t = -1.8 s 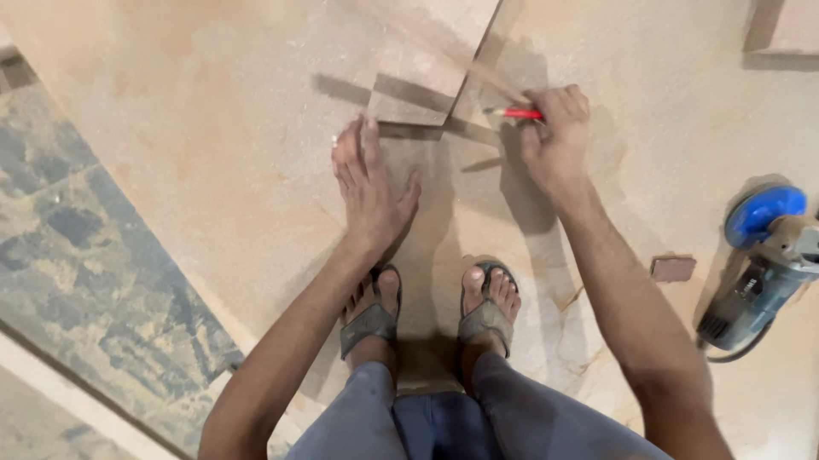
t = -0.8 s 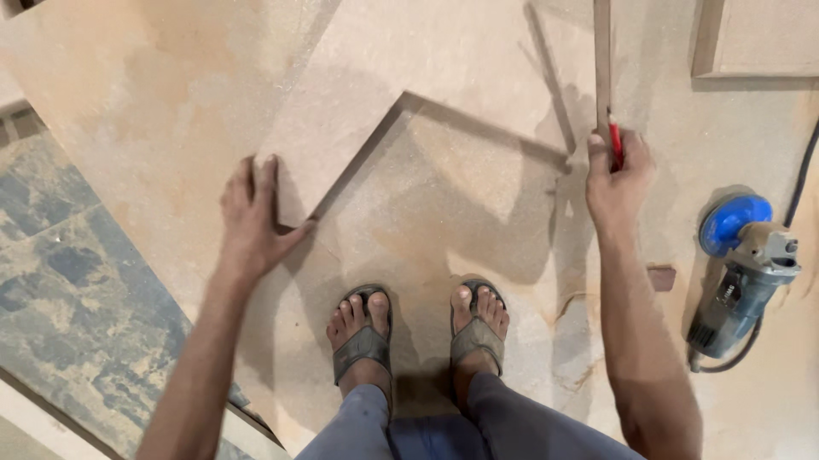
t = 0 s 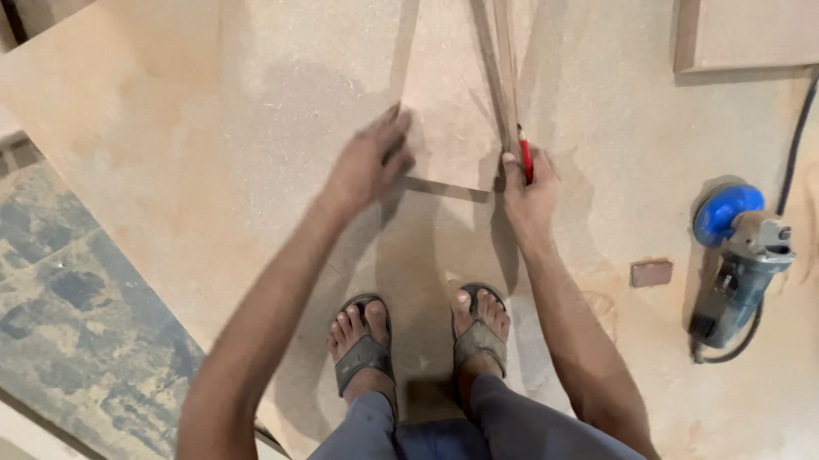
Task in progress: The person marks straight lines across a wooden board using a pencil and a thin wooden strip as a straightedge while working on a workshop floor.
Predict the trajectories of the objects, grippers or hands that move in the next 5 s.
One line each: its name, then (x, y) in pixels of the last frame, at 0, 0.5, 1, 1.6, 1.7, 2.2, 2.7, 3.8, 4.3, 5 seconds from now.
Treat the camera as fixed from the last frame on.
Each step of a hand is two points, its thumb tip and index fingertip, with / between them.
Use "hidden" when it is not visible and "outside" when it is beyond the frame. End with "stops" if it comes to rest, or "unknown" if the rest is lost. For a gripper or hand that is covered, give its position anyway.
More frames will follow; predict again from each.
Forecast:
thin wooden strip: (507, 70) (427, 135) (426, 146) (424, 147) (425, 146) (425, 149) (421, 148) (410, 151) stops
red pencil: (526, 157) (494, 183) (467, 193) (462, 193) (463, 193) (463, 194) (460, 194) (524, 161) (468, 154) (392, 135)
left hand: (399, 147)/(400, 109) (390, 159)/(394, 127) (387, 143)/(391, 125) (386, 144)/(387, 131) (387, 145)/(387, 132) (383, 148)/(388, 133) (395, 165)/(402, 136) (422, 196)/(433, 157) (421, 194)/(430, 157) (424, 197)/(431, 164)
right hand: (513, 160)/(517, 163) (511, 183)/(497, 152) (472, 175)/(475, 161) (466, 174)/(472, 161) (468, 173)/(471, 162) (469, 173)/(471, 163) (465, 175)/(470, 164) (535, 171)/(524, 142) (507, 160)/(488, 147) (427, 147)/(417, 129)

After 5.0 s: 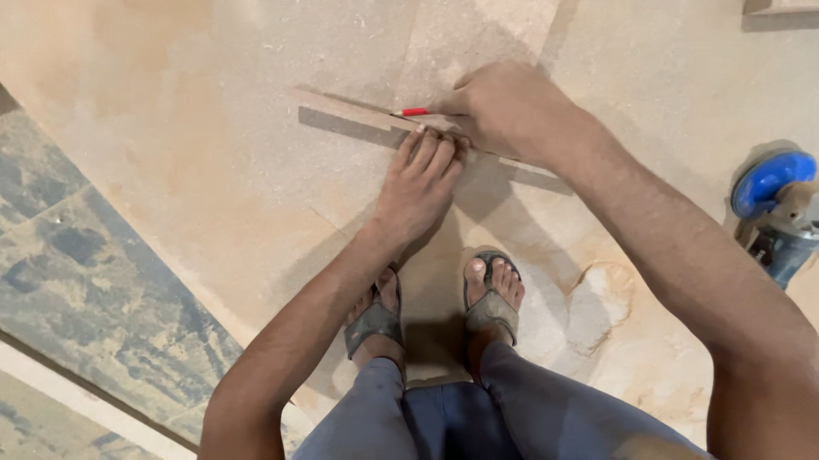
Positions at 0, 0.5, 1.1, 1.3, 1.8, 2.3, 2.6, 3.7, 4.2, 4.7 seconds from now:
L-shaped wooden board: (476, 38) (476, 38) (476, 38) (476, 38) (476, 38) (476, 38) (476, 38) (476, 38) (463, 15) outside
thin wooden strip: (433, 128) (428, 130) (432, 132) (430, 130) (428, 133) (431, 133) (428, 133) (450, 142) (546, 90) (592, 49)
red pencil: (415, 112) (507, 140) (436, 122) (410, 115) (551, 154) (429, 123) (408, 119) (460, 164) (577, 197) (608, 181)
left hand: (448, 178)/(458, 143) (448, 170)/(453, 138) (449, 181)/(457, 145) (449, 182)/(456, 151) (447, 175)/(454, 140) (447, 179)/(455, 145) (446, 181)/(453, 153) (420, 135)/(430, 90) unknown
right hand: (453, 127)/(442, 105) (552, 135)/(536, 139) (468, 140)/(459, 118) (445, 131)/(435, 110) (573, 144)/(575, 144) (465, 146)/(452, 119) (449, 135)/(435, 114) (471, 178)/(482, 137) (573, 177)/(583, 173) (595, 163)/(608, 162)

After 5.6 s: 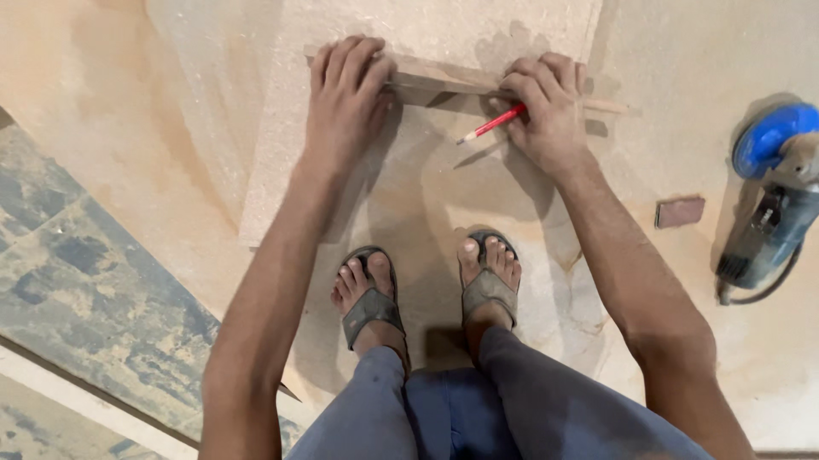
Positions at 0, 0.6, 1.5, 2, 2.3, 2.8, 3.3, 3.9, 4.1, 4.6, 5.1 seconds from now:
thin wooden strip: (463, 80) (460, 83) (464, 91) (465, 92) (465, 93) (467, 93) (470, 91) (466, 91) (466, 92) (456, 97) (450, 97)
red pencil: (496, 123) (526, 133) (535, 140) (543, 145) (542, 144) (541, 143) (544, 140) (542, 141) (542, 142) (571, 80) (482, 75)
left hand: (388, 99)/(388, 65) (387, 84)/(383, 73) (387, 88)/(382, 77) (385, 91)/(382, 78) (386, 91)/(383, 78) (386, 93)/(383, 79) (444, 153)/(463, 101) (435, 139)/(473, 93) (439, 142)/(474, 96) (443, 156)/(468, 98) (447, 150)/(468, 97)
right hand: (495, 107)/(507, 86) (527, 104)/(533, 92) (541, 110)/(543, 105) (545, 121)/(553, 104) (546, 118)/(553, 108) (551, 119)/(555, 107) (550, 117)/(558, 102) (551, 118)/(557, 108) (549, 118)/(557, 106) (603, 115)/(588, 70) (525, 69)/(511, 53)

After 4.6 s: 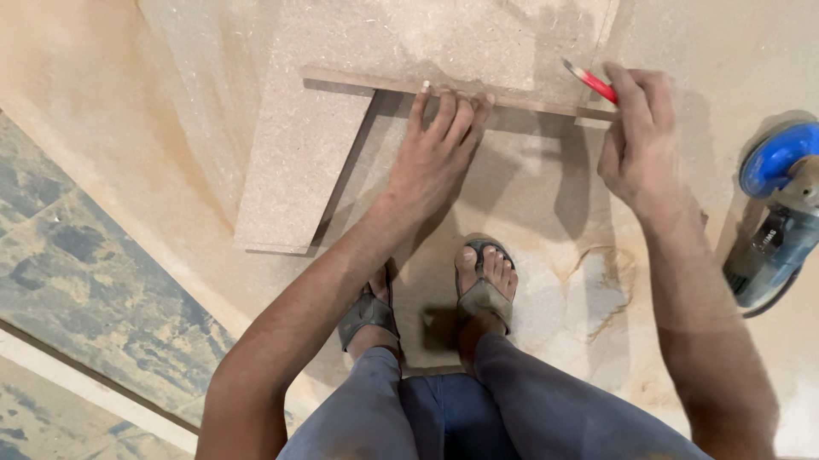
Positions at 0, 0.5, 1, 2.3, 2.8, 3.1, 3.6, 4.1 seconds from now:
thin wooden strip: (470, 95) (464, 95) (432, 86) (434, 89) (465, 94) (465, 98) (467, 95) (457, 97)
red pencil: (594, 83) (499, 76) (386, 55) (391, 66) (519, 80) (387, 60) (611, 39) (545, 147)
left hand: (454, 154)/(482, 97) (458, 149)/(482, 96) (460, 149)/(481, 92) (449, 158)/(476, 106) (458, 148)/(479, 95) (457, 150)/(477, 98) (452, 150)/(478, 94) (435, 149)/(468, 97)
right hand: (626, 121)/(613, 74) (545, 71)/(531, 53) (440, 49)/(418, 36) (435, 67)/(422, 53) (569, 76)/(552, 64) (440, 47)/(415, 41) (680, 55)/(659, 42) (564, 137)/(562, 116)

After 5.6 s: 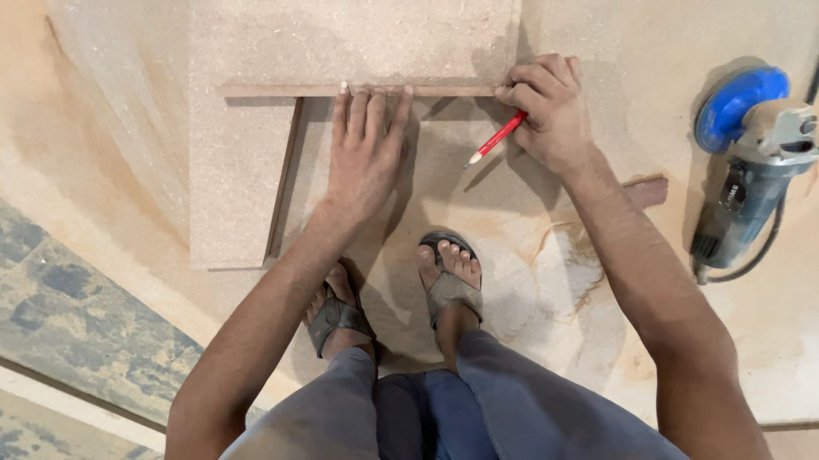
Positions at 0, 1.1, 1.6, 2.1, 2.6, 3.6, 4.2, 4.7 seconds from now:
L-shaped wooden board: (335, 49) (335, 49) (335, 49) (335, 49) (335, 49) (335, 49) (335, 49) (318, 45)
thin wooden strip: (394, 91) (390, 98) (390, 99) (388, 101) (387, 97) (384, 101) (387, 92) outside
red pencil: (499, 137) (494, 68) (396, 78) (508, 66) (366, 79) (376, 81) outside (574, 19)
left hand: (402, 133)/(403, 89) (460, 150)/(470, 90) (458, 159)/(463, 110) (461, 151)/(470, 93) (459, 158)/(467, 111) (457, 155)/(463, 107) (461, 149)/(476, 97) (298, 166)/(192, 103)
right hand: (516, 111)/(502, 97) (564, 59)/(527, 46) (444, 78)/(430, 63) (571, 49)/(538, 45) (421, 75)/(390, 65) (430, 71)/(405, 65) (612, 25)/outside (569, 19)/(579, 9)

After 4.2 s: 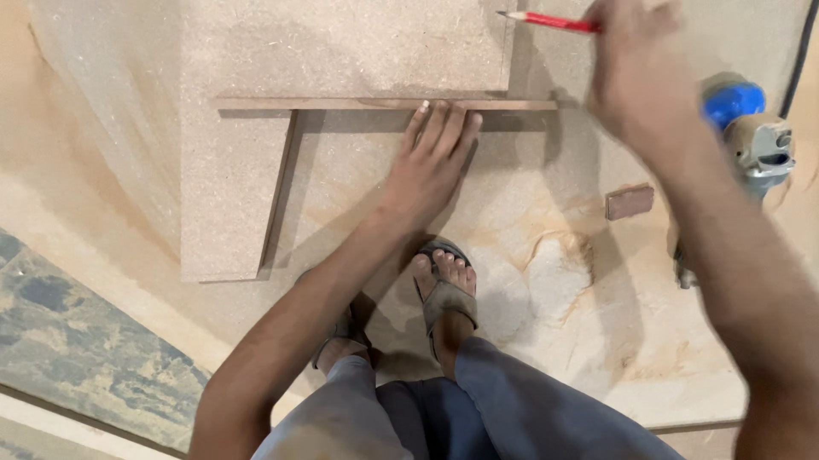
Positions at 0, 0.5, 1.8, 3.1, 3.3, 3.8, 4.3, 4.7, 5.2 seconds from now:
L-shaped wooden board: (328, 56) (317, 55) (276, 35) (218, 90) stops
thin wooden strip: (386, 103) outside outside (395, 83) (393, 79) (391, 83) (392, 80) (390, 81) (392, 87)
red pencil: (553, 22) (570, 43) (568, 60) (523, 28) (522, 31) (514, 33) (511, 31) (510, 31) (507, 38)
left hand: (459, 161)/(475, 112) (293, 175)/(185, 109) (399, 130)/(373, 7) (325, 100)/(325, 96) (323, 94)/(322, 92) (324, 95)/(321, 92) (323, 95)/(323, 94) (326, 94)/(321, 95) (331, 101)/(323, 97)
right hand: (605, 50)/(603, 18) (566, 43)/(575, 34) (561, 65)/(567, 49) (528, 47)/(515, 21) (522, 49)/(516, 24) (519, 52)/(518, 32) (517, 49)/(518, 31) (518, 52)/(518, 29) (515, 52)/(511, 29)

